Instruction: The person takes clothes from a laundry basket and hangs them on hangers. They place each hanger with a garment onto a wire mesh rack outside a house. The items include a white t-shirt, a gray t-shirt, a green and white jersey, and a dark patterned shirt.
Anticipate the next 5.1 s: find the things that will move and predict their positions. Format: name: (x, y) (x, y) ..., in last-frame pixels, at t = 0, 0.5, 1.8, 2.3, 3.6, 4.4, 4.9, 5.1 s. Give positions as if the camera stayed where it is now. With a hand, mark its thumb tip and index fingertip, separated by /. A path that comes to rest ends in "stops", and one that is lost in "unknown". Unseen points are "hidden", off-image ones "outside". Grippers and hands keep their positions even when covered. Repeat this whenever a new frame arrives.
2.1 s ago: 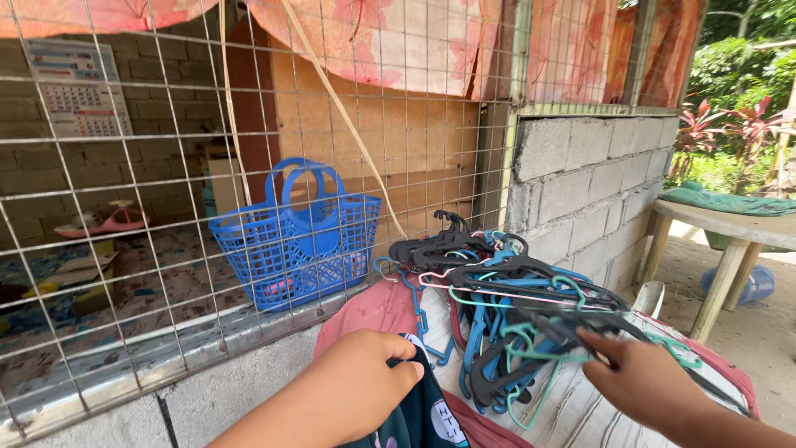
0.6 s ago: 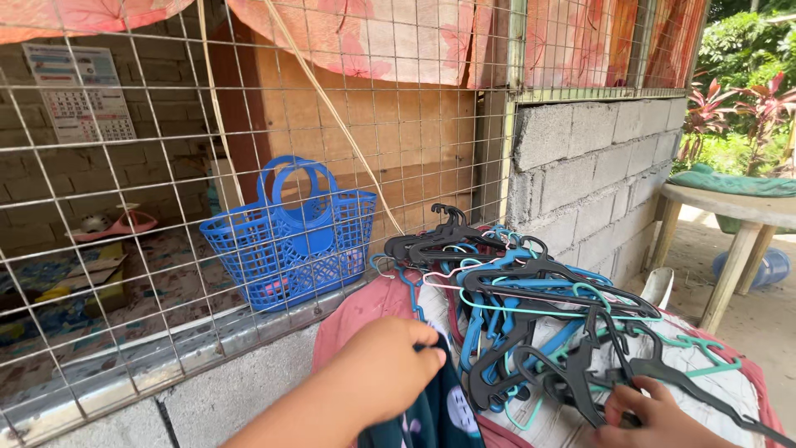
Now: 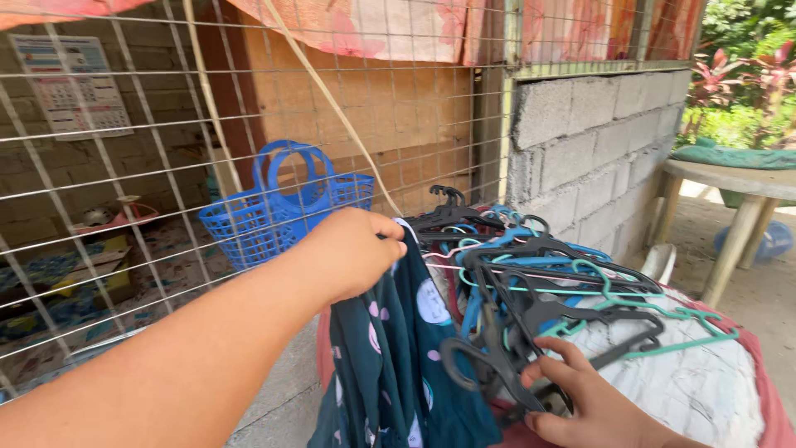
teal patterned shirt: (392, 361) (369, 364) outside hidden hidden hidden hidden hidden
black plastic hanger: (516, 361) (528, 358) outside hidden hidden hidden hidden hidden
left hand: (403, 252)/(400, 241) (365, 270)/(364, 256) outside unknown
right hand: (538, 423)/(527, 383) (555, 415)/(542, 367) (8, 266)/(38, 129) unknown

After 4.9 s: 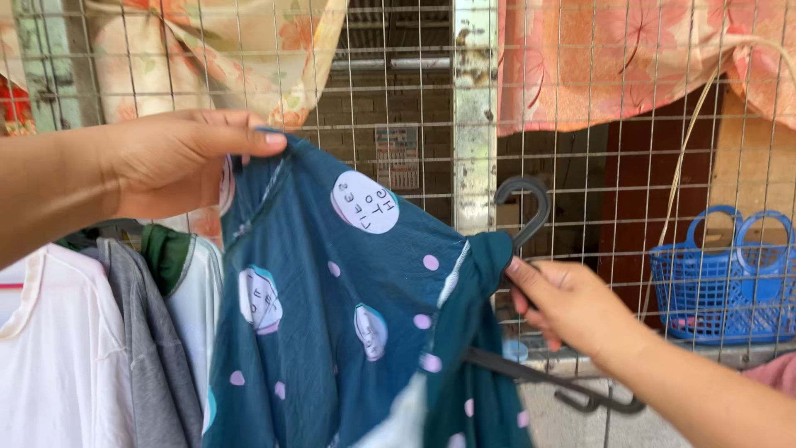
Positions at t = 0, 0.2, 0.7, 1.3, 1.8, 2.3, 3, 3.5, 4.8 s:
teal patterned shirt: (354, 311) (342, 298) (326, 328) (311, 318) (256, 329) (273, 348) (389, 340) (380, 354) (399, 358)
black plastic hanger: (522, 286) (540, 265) (458, 243) (447, 158) (316, 150) (349, 235) (393, 205) (418, 225) (364, 244)
left hand: (273, 139)/(275, 150) (247, 143)/(249, 147) (348, 216)/(350, 165) (368, 169)/(342, 158) (199, 161)/(178, 162) (247, 250)/(212, 234) (308, 242)/(318, 255) (284, 222)/(297, 243) (215, 323)/(215, 303)
right hand: (512, 261)/(527, 312) (541, 232)/(530, 283) (485, 223)/(482, 274) (453, 378)/(424, 396) (474, 242)/(461, 262) (465, 208)/(464, 209) (399, 193)/(405, 210) (441, 212)/(437, 220) (370, 221)/(379, 235)

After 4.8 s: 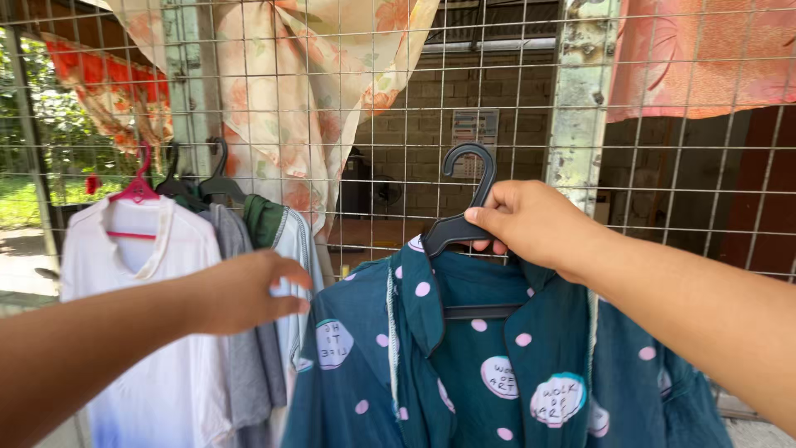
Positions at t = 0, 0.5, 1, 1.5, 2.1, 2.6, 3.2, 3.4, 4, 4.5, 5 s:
teal patterned shirt: (485, 361) (463, 340) (418, 300) (391, 272) (394, 280) (368, 304) stops
black plastic hanger: (458, 236) (414, 220) (339, 199) (279, 182) (280, 195) (271, 189) stops
green and white jersey: (286, 280) (286, 280) (258, 286) (271, 279) (299, 281) (286, 312) stops
left hand: (304, 305)/(305, 284) (269, 260)/(306, 233) (252, 253)/(272, 247) (255, 241)/(273, 241) (253, 235)/(265, 236) (225, 235)/(231, 204) outside outside outside outside outside
right hand: (468, 211)/(477, 227) (419, 203)/(429, 214) (333, 182)/(345, 191) (270, 168)/(285, 178) (275, 185)/(290, 190) (244, 204)/(241, 181) (67, 362)/(62, 336) outside outside outside outside

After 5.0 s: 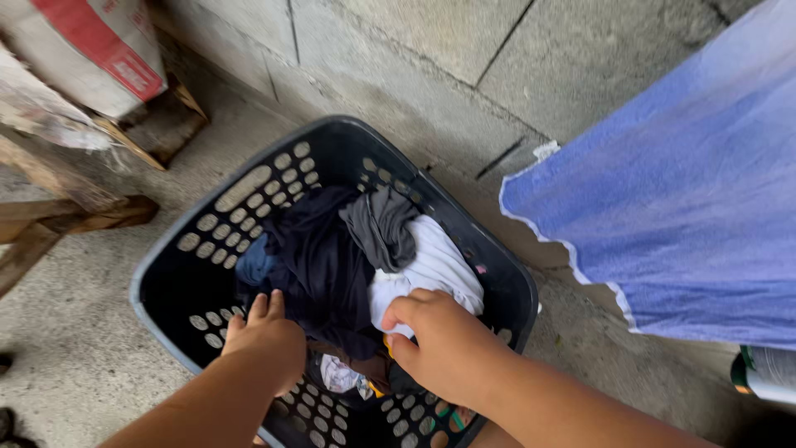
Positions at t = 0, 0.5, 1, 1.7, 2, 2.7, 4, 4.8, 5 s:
dark navy shorts: (317, 268) (318, 280) (290, 198) outside hidden hidden hidden hidden hidden
left hand: (280, 369)/(289, 342) (294, 246)/(276, 237) unknown
right hand: (392, 338)/(387, 324) (406, 362)/(393, 339) unknown

